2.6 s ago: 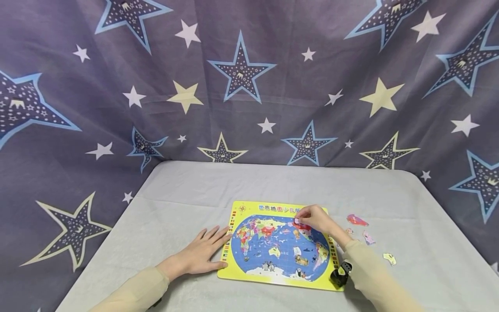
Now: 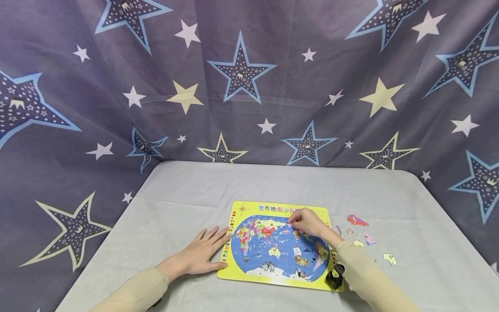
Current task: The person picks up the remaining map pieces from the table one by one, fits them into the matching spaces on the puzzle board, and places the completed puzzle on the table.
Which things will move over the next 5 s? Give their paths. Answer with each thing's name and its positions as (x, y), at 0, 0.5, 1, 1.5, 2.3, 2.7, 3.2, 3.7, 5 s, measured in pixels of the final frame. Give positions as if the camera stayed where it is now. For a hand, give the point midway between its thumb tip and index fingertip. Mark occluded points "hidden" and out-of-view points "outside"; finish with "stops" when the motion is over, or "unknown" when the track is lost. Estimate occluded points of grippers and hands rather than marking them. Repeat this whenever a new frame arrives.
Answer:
right hand: (284, 223) (286, 222) (294, 219) (308, 217) (330, 214) (340, 215) (344, 217) stops

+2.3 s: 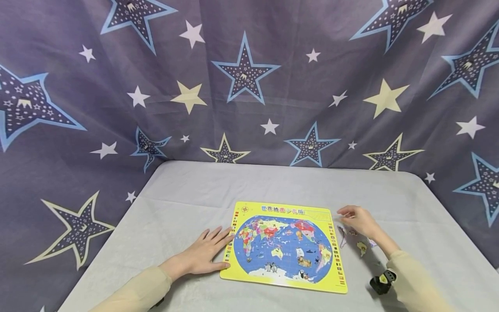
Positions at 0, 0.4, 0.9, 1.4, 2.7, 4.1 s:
right hand: (333, 215) (343, 216) (347, 218) (349, 219) stops

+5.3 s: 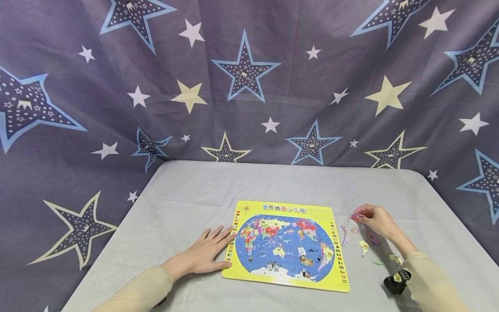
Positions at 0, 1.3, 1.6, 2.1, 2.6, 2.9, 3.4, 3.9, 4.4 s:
red map piece: (359, 218) (356, 221) (351, 223) (340, 221) (327, 220) (321, 221) (309, 222) stops
right hand: (351, 215) (347, 218) (342, 216) (329, 215) (317, 215) (311, 216) (303, 217) (300, 217) (298, 217)

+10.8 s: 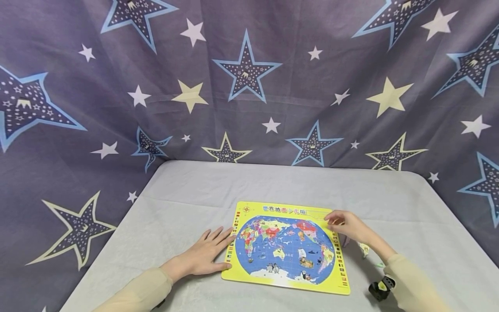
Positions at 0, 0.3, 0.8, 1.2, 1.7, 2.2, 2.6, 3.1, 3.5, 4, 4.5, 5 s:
right hand: (320, 223) (328, 223) (341, 226) (350, 229) (358, 232) (363, 236) (366, 239) (368, 240) (369, 240) (367, 240) stops

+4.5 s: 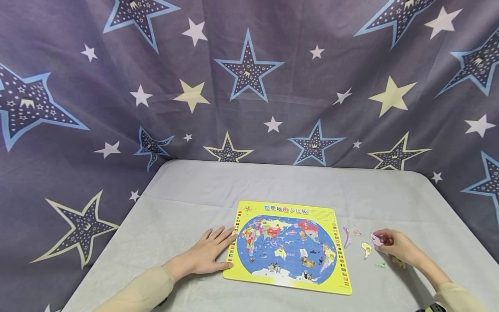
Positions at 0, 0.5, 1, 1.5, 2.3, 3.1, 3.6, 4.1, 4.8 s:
light pink map piece: (377, 240) (376, 239) (375, 239) (373, 238) (370, 238) (356, 234) (344, 233) (333, 231) (320, 231)
right hand: (368, 241) (367, 241) (367, 240) (366, 240) (365, 238) (351, 233) (340, 230) (329, 228) (317, 228)

